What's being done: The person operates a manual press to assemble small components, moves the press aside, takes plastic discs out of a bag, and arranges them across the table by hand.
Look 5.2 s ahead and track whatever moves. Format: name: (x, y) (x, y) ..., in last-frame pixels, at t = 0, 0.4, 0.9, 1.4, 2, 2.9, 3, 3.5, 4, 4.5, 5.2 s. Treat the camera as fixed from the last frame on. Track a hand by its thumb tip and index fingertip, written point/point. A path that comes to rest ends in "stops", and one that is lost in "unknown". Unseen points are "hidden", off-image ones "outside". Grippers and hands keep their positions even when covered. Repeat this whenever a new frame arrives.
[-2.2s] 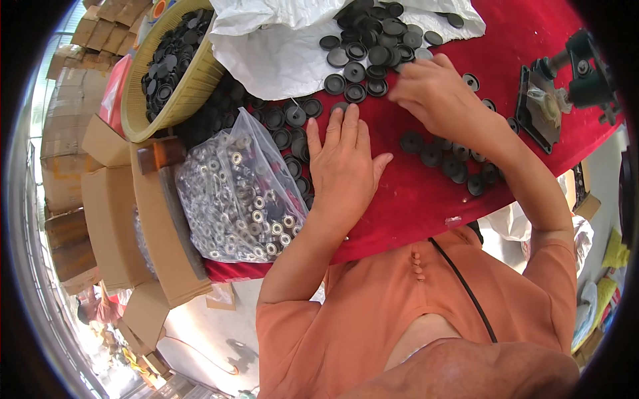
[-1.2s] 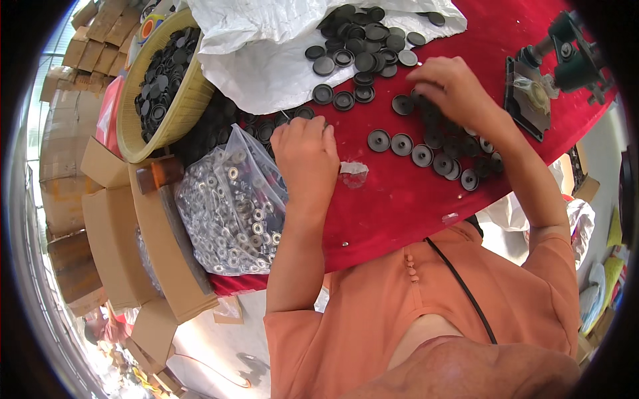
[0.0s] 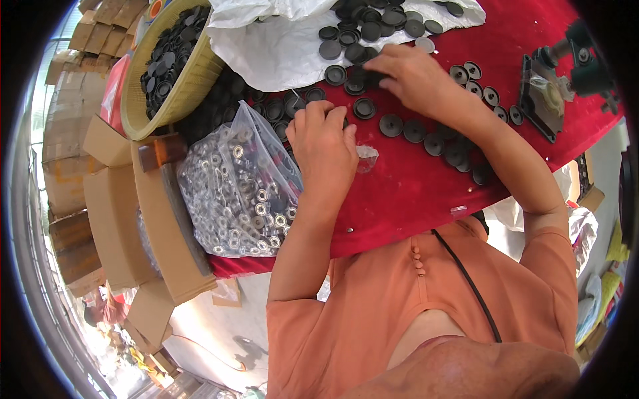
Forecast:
black plastic disc: hidden (352, 68) (337, 74) (393, 96) (393, 102) stops
black plastic disc: hidden hidden hidden (395, 56) (395, 56) (395, 56) (391, 65) (357, 69) (371, 87) (359, 89) (330, 102)
black plastic disc: hidden hidden hidden hidden hidden hidden hidden hidden (393, 67) (414, 76) (415, 75)
left hand: (349, 130)/(344, 107) (361, 131)/(364, 110) (334, 135)/(341, 121) (362, 127)/(354, 101) (392, 141)/(364, 102) (395, 122)/(364, 81) (392, 124)/(361, 83) (376, 130)/(346, 100) (356, 133)/(346, 106) (388, 134)/(369, 101) (372, 135)/(346, 112)
right hand: (387, 75)/(374, 62) (389, 71)/(377, 60) (349, 72)/(346, 64) (396, 92)/(394, 85) (429, 44)/(424, 39) (394, 53)/(393, 48) (386, 57)/(386, 50) (368, 77)/(365, 65) (390, 51)/(390, 43) (428, 61)/(421, 54) (448, 26)/(446, 24)

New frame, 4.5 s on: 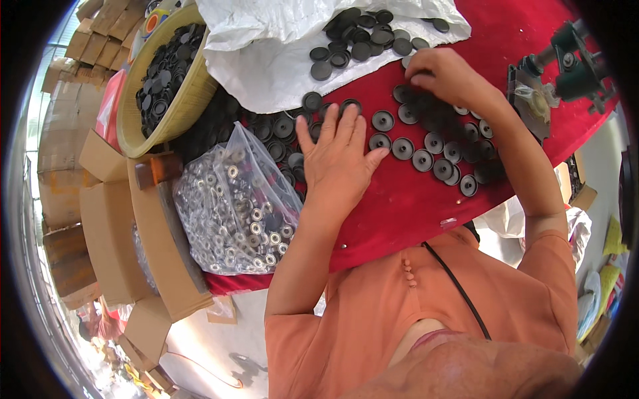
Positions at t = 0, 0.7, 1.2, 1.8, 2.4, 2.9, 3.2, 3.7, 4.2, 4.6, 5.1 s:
black plastic disc: (350, 108) (322, 121) stops
black plastic disc: (409, 62) (409, 62) (409, 62) (400, 45) (399, 74) (397, 75) (416, 63) (418, 53) (419, 61) stops
black plastic disc: (419, 44) (428, 44) (435, 64) (411, 63) hidden hidden hidden hidden hidden hidden hidden
left hand: (379, 152)/(360, 119) (363, 153)/(338, 131) (364, 153)/(346, 131) (366, 152)/(350, 131) (371, 155)/(359, 134) stops
right hand: (416, 78)/(410, 70) (437, 42)/(434, 39) (435, 61)/(434, 57) (404, 45)/(410, 38) (411, 73)/(407, 65) (400, 73)/(398, 68) (422, 55)/(416, 49) (419, 54)/(417, 45) (437, 72)/(434, 63) (427, 86)/(425, 78) (425, 71)/(422, 64)

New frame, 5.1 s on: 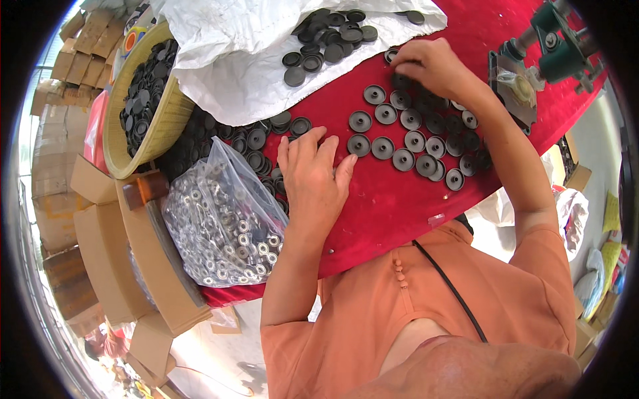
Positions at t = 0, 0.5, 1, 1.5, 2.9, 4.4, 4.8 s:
black plastic disc: (393, 55) (394, 58) (360, 71) hidden hidden hidden hidden
left hand: (352, 160)/(337, 139) (378, 176)/(358, 136) (379, 173)/(359, 136) (371, 152)/(340, 115) (343, 161)/(321, 134) (356, 167)/(340, 140) (362, 166)/(342, 134)
right hand: (403, 66)/(399, 59) (397, 55)/(398, 48) (359, 72)/(360, 61) (371, 27)/(369, 20) (349, 121)/(333, 101) (371, 114)/(364, 101) (365, 84)/(359, 74)

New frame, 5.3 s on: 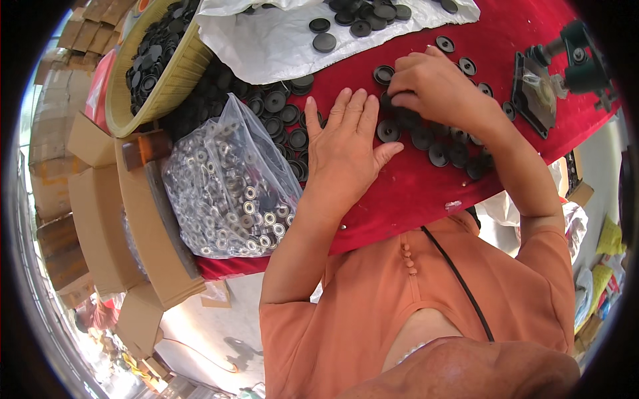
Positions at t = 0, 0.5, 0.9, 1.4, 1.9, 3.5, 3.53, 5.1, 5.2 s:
black plastic disc: (319, 25) (319, 25) (319, 25) (319, 25) (319, 25) (319, 25) (319, 25) (332, 42) (331, 43)
left hand: (394, 147)/(373, 98) (347, 132)/(342, 109) (376, 134)/(355, 101) (370, 138)/(365, 114) (350, 142)/(353, 125) (388, 146)/(355, 108) (387, 146)/(354, 108) unknown
right hand: (400, 95)/(395, 86) (354, 90)/(347, 84) (329, 46)/(322, 36) (323, 50)/(316, 35) (341, 37)/(342, 32) (361, 70)/(361, 66) (361, 68)/(362, 65) (341, 36)/(330, 27) (333, 43)/(322, 33)

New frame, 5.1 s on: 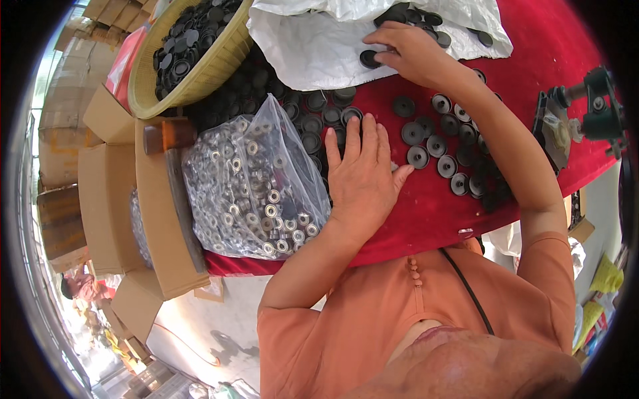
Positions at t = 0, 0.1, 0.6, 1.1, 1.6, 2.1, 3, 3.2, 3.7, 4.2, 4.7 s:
black plastic disc: (370, 59) (370, 60) (358, 95) hidden hidden hidden hidden hidden hidden hidden hidden
black plastic disc: hidden hidden hidden hidden hidden (400, 51) (400, 50) (412, 79) (426, 89) hidden hidden
black plastic disc: hidden hidden hidden hidden hidden hidden hidden (415, 46) (415, 46) (392, 61) (401, 84)
right hand: (379, 53)/(370, 43) (371, 59)/(361, 47) (361, 98)/(351, 89) (331, 88)/(323, 83) (319, 113)/(311, 106) (322, 83)/(326, 79) (405, 51)/(405, 45) (419, 76)/(420, 72) (417, 69)/(414, 65) (401, 64)/(398, 60) (412, 83)/(410, 75)

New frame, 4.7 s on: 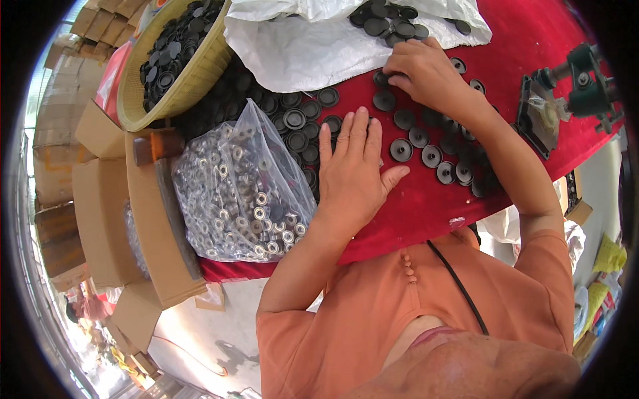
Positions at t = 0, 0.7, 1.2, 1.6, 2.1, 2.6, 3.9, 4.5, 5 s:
black plastic disc: (395, 41) (385, 53) (377, 48) (376, 51) (387, 80) stops
black plastic disc: hidden hidden hidden hidden (385, 38) (390, 41) (386, 42) (385, 138) (451, 179)
left hand: (404, 171)/(373, 122) (391, 151)/(353, 111) (383, 151)/(339, 115) (392, 162)/(356, 119) (386, 165)/(355, 116) (389, 164)/(358, 120) (378, 167)/(350, 124) (378, 167)/(350, 118) (393, 177)/(379, 126)
right hand: (393, 77)/(390, 69) (398, 47)/(393, 37) (389, 49)/(386, 38) (383, 63)/(381, 53) (393, 53)/(393, 50) (392, 32)/(396, 26) (395, 41)/(391, 34) (389, 133)/(391, 131) (450, 190)/(452, 176)

